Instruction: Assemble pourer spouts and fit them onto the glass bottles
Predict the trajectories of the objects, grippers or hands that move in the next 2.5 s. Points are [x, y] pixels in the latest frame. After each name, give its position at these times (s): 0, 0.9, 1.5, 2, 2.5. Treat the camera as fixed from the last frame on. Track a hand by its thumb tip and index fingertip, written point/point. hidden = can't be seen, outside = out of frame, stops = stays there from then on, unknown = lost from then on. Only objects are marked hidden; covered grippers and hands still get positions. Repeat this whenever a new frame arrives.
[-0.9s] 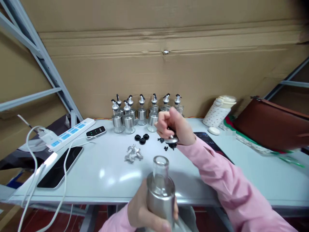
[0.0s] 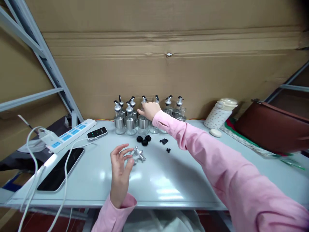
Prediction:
silver pourer spout: hidden [154, 177] [157, 182] [160, 184] [158, 185]
small black spout flip cap: hidden hidden [158, 172] [162, 174] [168, 140]
right hand: [138, 111]/[144, 110] [150, 180]/[146, 173] [156, 181]/[160, 168] [157, 178]/[165, 170] [170, 135]/[173, 143]

